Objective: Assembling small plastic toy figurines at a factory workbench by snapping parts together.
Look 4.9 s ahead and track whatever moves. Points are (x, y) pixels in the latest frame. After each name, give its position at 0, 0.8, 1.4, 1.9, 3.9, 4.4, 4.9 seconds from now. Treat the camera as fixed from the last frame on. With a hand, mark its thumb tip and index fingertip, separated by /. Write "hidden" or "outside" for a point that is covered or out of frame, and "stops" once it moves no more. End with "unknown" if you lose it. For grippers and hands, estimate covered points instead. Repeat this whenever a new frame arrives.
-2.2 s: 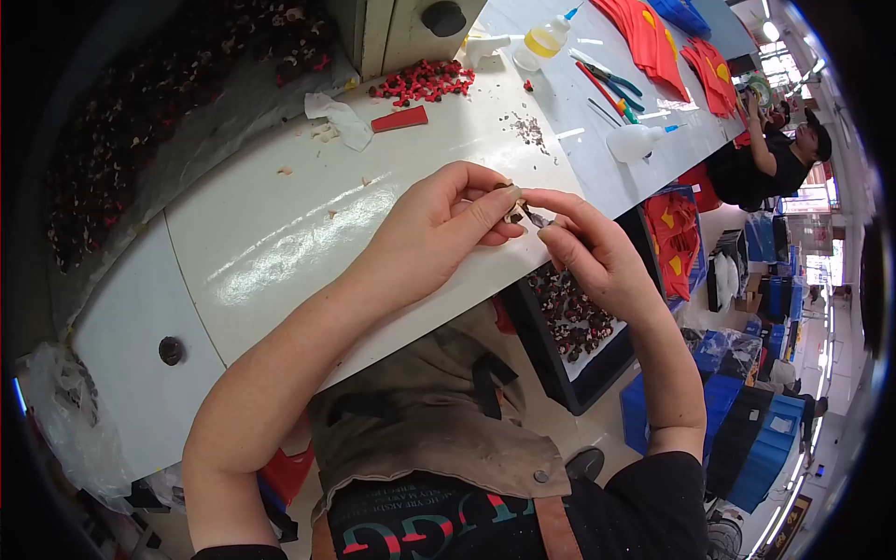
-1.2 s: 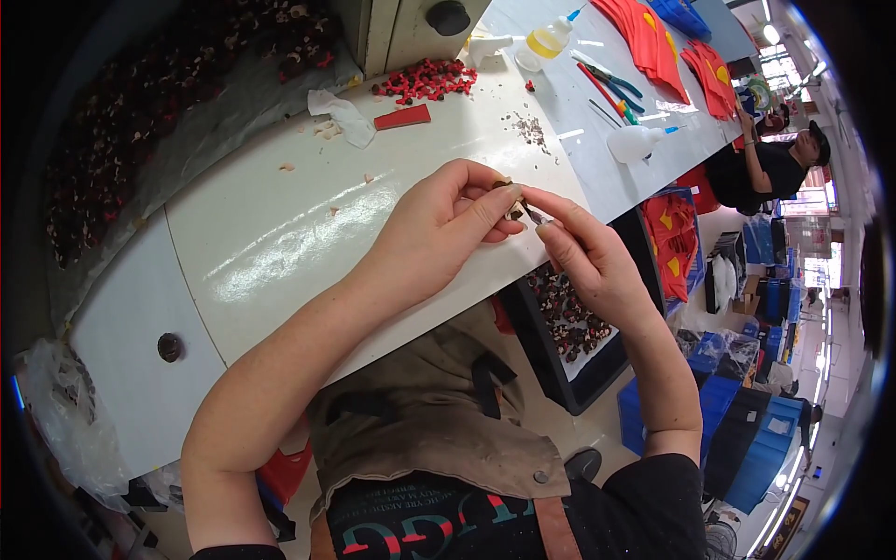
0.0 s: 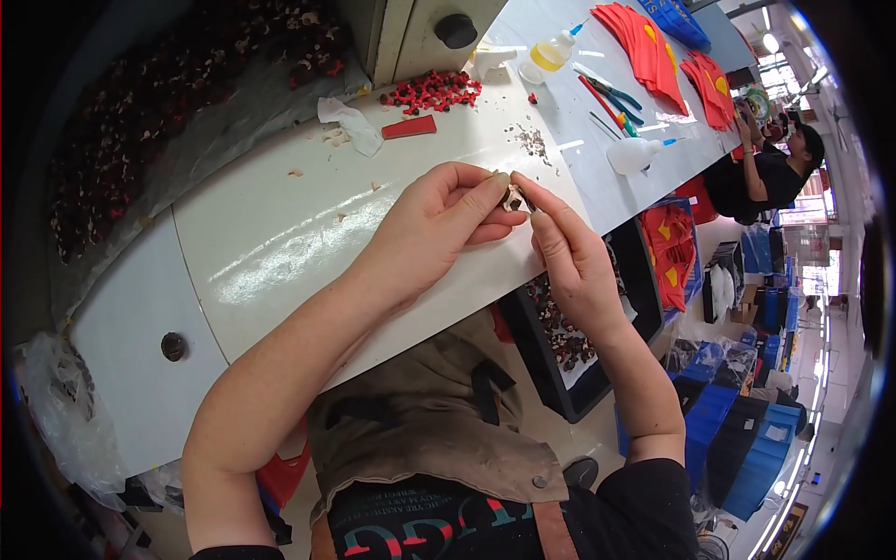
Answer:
small brown and beige toy figurine: (511, 199) (501, 206) (504, 212) (498, 215) hidden (480, 219) (481, 218)
small dark-handled trimming knife: (529, 206) (529, 218) (528, 220) (523, 222) (511, 230) stops
right hand: (536, 222)/(519, 184) (540, 230)/(516, 190) (539, 235)/(515, 196) (529, 236)/(509, 197) (522, 241)/(495, 209) stops

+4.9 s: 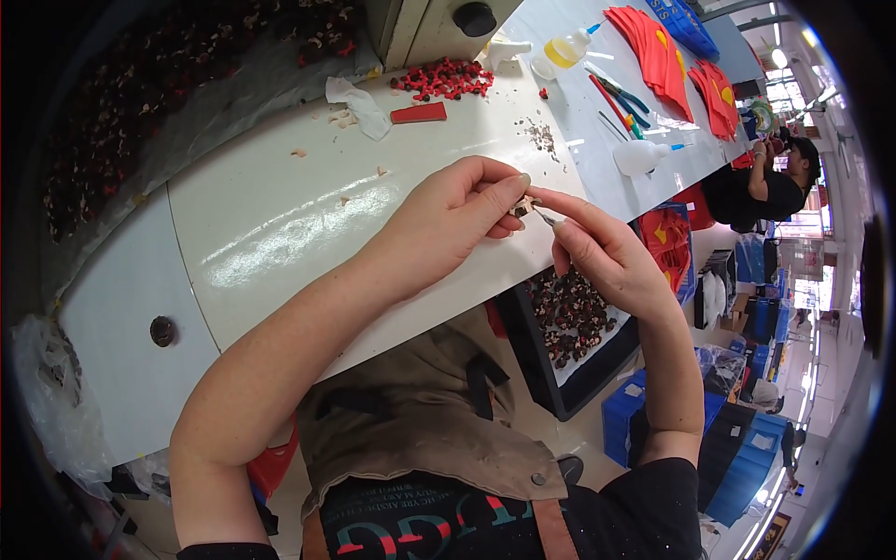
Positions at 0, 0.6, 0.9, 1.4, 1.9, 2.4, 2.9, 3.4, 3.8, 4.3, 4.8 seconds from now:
small brown and beige toy figurine: (519, 204) (519, 203) (516, 204) (519, 193) (520, 181) (516, 187) (512, 195) (504, 193) (480, 182) (473, 170) (492, 171)
small dark-handled trimming knife: (547, 217) (543, 213) (539, 213) (540, 202) (546, 193) (543, 201) (540, 205) (532, 203) (513, 192) (518, 180) (552, 182)
right hand: (562, 228)/(532, 196) (552, 228)/(530, 192) (550, 227)/(527, 192) (545, 217)/(529, 179) (551, 203)/(529, 168) (555, 204)/(524, 175) (553, 218)/(523, 182) (541, 216)/(516, 175) (519, 204)/(497, 165) (526, 178)/(494, 155) (550, 186)/(530, 159)

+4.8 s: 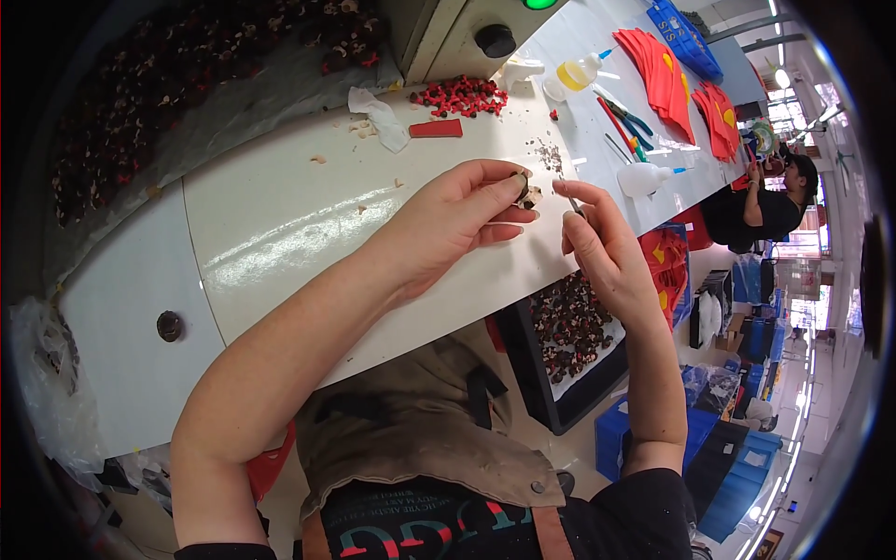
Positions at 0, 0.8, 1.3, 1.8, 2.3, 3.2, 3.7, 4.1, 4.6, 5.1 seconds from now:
small brown and beige toy figurine: (528, 195) (519, 197) (511, 198) (491, 208) (474, 213) (474, 218) (488, 219) (527, 209) (538, 213) (549, 216)
small dark-handled trimming knife: (575, 207) (562, 195) (556, 190) (572, 189) (554, 189) (548, 196) (559, 198) (606, 190) (606, 198) (574, 217)
left hand: (517, 174)/(523, 179) (510, 176)/(517, 179) (500, 178)/(509, 181) (478, 187)/(491, 189) (460, 195)/(478, 194) (458, 199)/(475, 201) (477, 199)/(490, 200) (521, 192)/(526, 191) unknown
right hand: (575, 211)/(556, 185) (562, 211)/(559, 174) (555, 204)/(547, 170) (540, 187)/(533, 183) (519, 196)/(517, 187) (516, 193)/(514, 192) (520, 204)/(531, 201) (570, 196)/(570, 185) (602, 208)/(582, 207) (566, 227)/(566, 226)

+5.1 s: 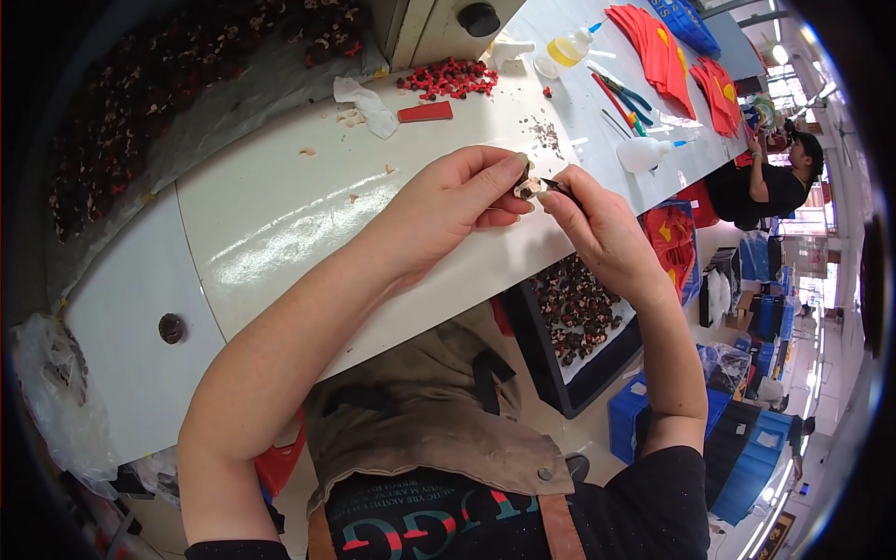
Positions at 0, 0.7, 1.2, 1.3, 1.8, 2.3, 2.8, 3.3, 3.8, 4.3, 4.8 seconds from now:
small brown and beige toy figurine: (526, 186) (515, 197) (511, 201) (508, 200) (490, 197) (486, 206) (501, 189) (534, 183) (528, 185) (514, 185) (498, 184)
small dark-handled trimming knife: (557, 186) (542, 196) (531, 199) (530, 198) (518, 194) (515, 206) (540, 186) (557, 190) (551, 190) (538, 191) (524, 192)
left hand: (519, 154)/(528, 169) (507, 170)/(519, 181) (507, 175)/(511, 184) (505, 176)/(511, 184) (483, 172)/(495, 182) (478, 188)/(489, 192) (489, 162)/(499, 173) (530, 164)/(529, 166) (526, 172)/(525, 167) (515, 176)/(512, 171) (496, 174)/(496, 172)
right hand: (548, 197)/(550, 197) (533, 206)/(539, 207) (525, 210)/(540, 220) (523, 208)/(537, 219) (506, 206)/(518, 208) (501, 217)/(514, 221) (523, 198)/(531, 200) (541, 199)/(541, 199) (535, 200)/(535, 196) (524, 201)/(529, 206) (509, 202)/(515, 205)

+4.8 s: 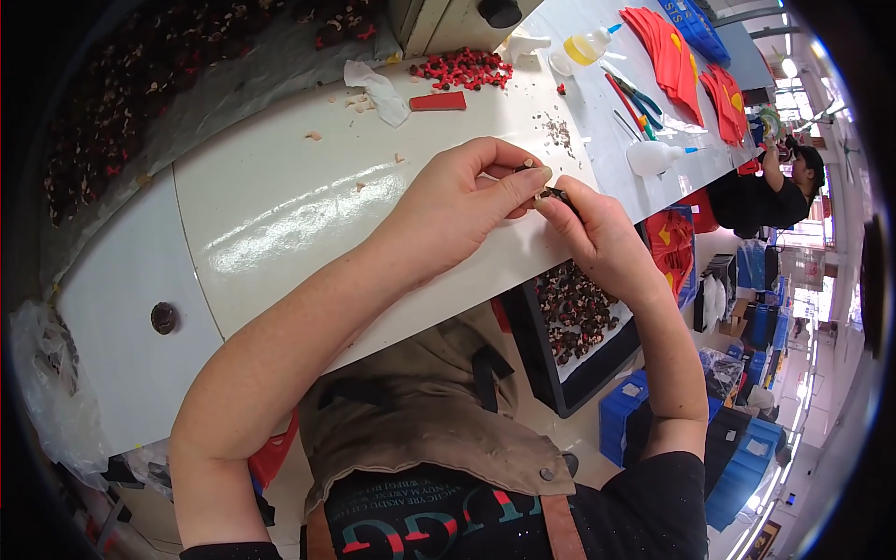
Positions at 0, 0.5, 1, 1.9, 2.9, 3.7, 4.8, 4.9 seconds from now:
small brown and beige toy figurine: (539, 185) (535, 175) (530, 188) (522, 217) (557, 207) (540, 208) (525, 213) (525, 215)
small dark-handled trimming knife: (560, 195) (559, 187) (556, 198) (546, 220) (579, 212) (564, 214) (550, 217) (551, 218)
left hand: (542, 175)/(535, 172) (539, 171)/(531, 165) (533, 170)/(523, 172) (526, 196)/(520, 204) (563, 187)/(549, 194) (548, 186)/(535, 196) (529, 194)/(518, 203) (529, 195)/(518, 204)
right hand: (546, 204)/(549, 207) (546, 196)/(549, 210) (539, 208)/(553, 217) (532, 234)/(562, 226) (555, 226)/(585, 225) (537, 226)/(571, 228) (526, 229)/(559, 228) (528, 230)/(561, 227)

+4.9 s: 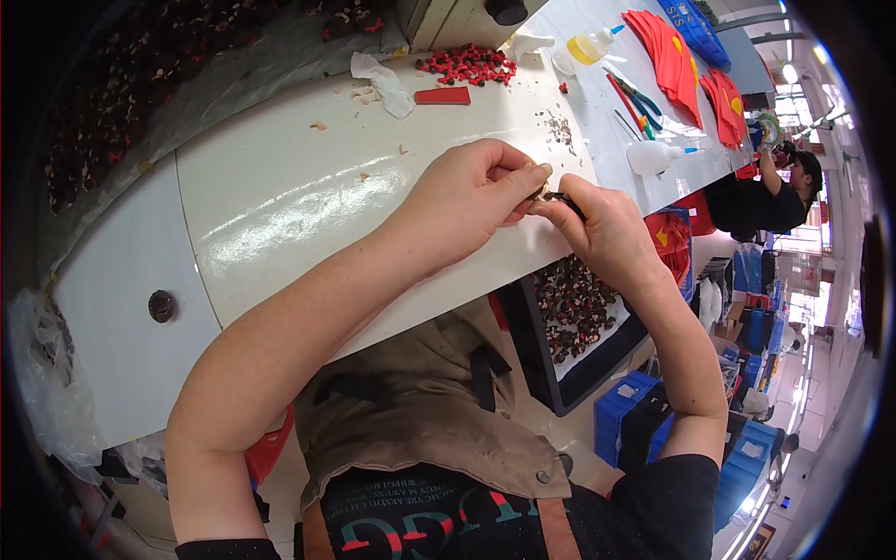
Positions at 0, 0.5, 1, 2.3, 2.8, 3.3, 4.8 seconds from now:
small brown and beige toy figurine: (539, 190) (541, 193) (544, 184) (569, 182) (578, 174) (587, 165) (483, 152)
small dark-handled trimming knife: (561, 197) (562, 200) (564, 193) (587, 193) (578, 197) (597, 181) (524, 188)
left hand: (544, 170)/(531, 181) (548, 170)/(535, 184) (551, 162)/(537, 175) (576, 162)/(559, 170) unknown
right hand: (540, 208)/(571, 207) (539, 213)/(569, 211) (543, 203)/(572, 200) (566, 199)/(596, 205) (559, 205)/(582, 206) (581, 188)/(591, 189) (518, 136)/(528, 206)

